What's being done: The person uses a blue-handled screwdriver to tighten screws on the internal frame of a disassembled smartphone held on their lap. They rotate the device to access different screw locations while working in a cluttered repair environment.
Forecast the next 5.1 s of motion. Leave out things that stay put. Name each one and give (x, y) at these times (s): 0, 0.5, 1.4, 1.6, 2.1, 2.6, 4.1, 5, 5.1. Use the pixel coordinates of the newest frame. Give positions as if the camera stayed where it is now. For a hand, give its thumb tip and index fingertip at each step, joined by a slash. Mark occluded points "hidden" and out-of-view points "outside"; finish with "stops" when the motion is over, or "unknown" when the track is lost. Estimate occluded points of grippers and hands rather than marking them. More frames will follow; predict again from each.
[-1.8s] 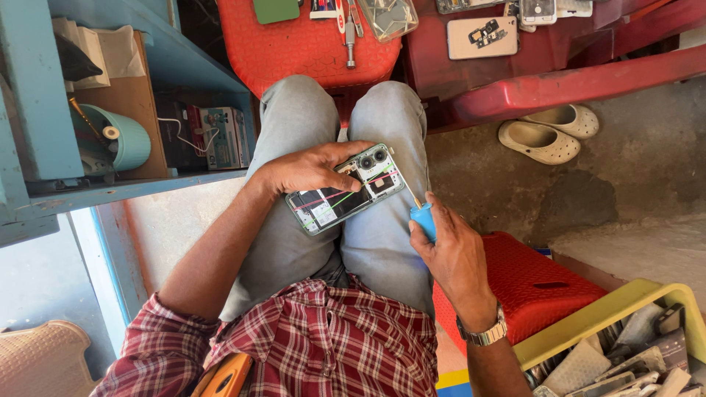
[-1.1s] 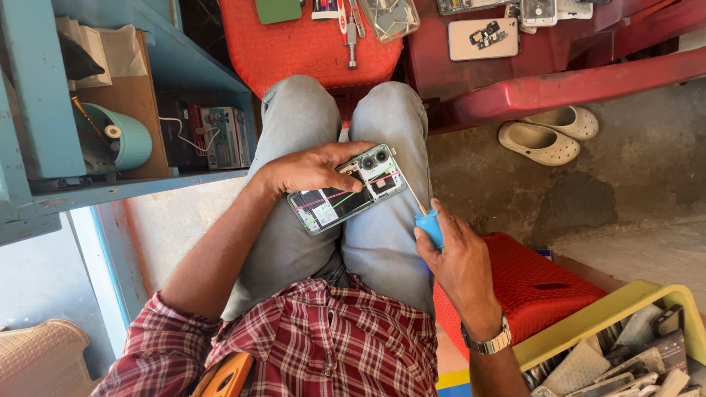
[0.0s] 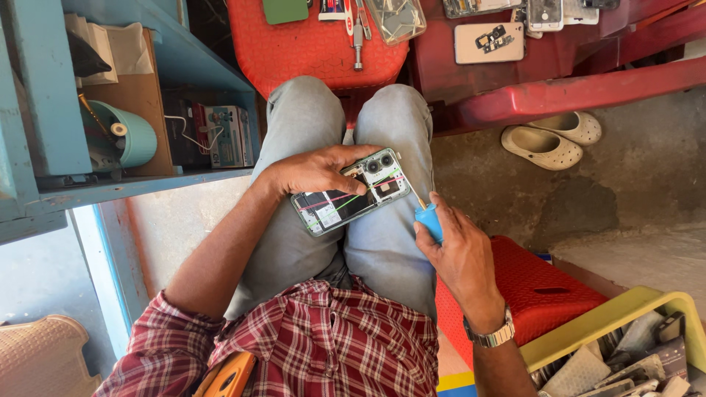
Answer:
disassembled smartphone with rubber bands: (351, 192) (350, 193) (351, 192) (351, 192) (351, 192) (351, 192) (351, 192) (295, 177) (278, 165)
blue-handled screwdriver: (430, 223) (434, 220) (451, 266) (439, 282) (435, 292) (481, 284) (476, 276) (398, 121) (360, 73)
left hand: (365, 195)/(391, 158) (364, 196)/(390, 159) (361, 215)/(371, 180) (354, 252)/(366, 237) (335, 251)/(337, 252) (272, 217)/(268, 221) (256, 203)/(252, 194) (292, 167)/(307, 153) (271, 153)/(285, 138)
right hand: (419, 224)/(435, 193) (421, 223)/(436, 189) (436, 276)/(441, 235) (429, 295)/(426, 250) (430, 306)/(422, 261) (468, 292)/(471, 252) (465, 280)/(466, 246) (396, 125)/(406, 91) (356, 81)/(370, 47)

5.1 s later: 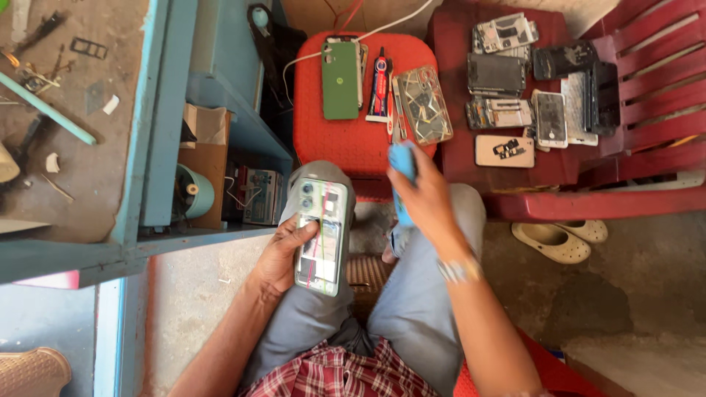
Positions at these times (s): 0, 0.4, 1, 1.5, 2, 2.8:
disassembled smartphone with rubber bands: (322, 236) (314, 229) (319, 227) (327, 225) (336, 222) (342, 224)
blue-handled screwdriver: (403, 171) (375, 129) (368, 125) (369, 131) stops
metal tweezers: (398, 107) (398, 107) (398, 107) (398, 107) (409, 109) (447, 105)
left hand: (316, 224)/(328, 212) (309, 217)/(326, 205) (314, 215)/(328, 203) (325, 221)/(335, 203) (332, 229)/(336, 194) (333, 236)/(338, 203)
right hand: (394, 172)/(409, 147) (365, 135)/(385, 111) (357, 127)/(379, 113) (396, 122)/(407, 117) (414, 130)/(420, 135) (451, 117)/(453, 112)

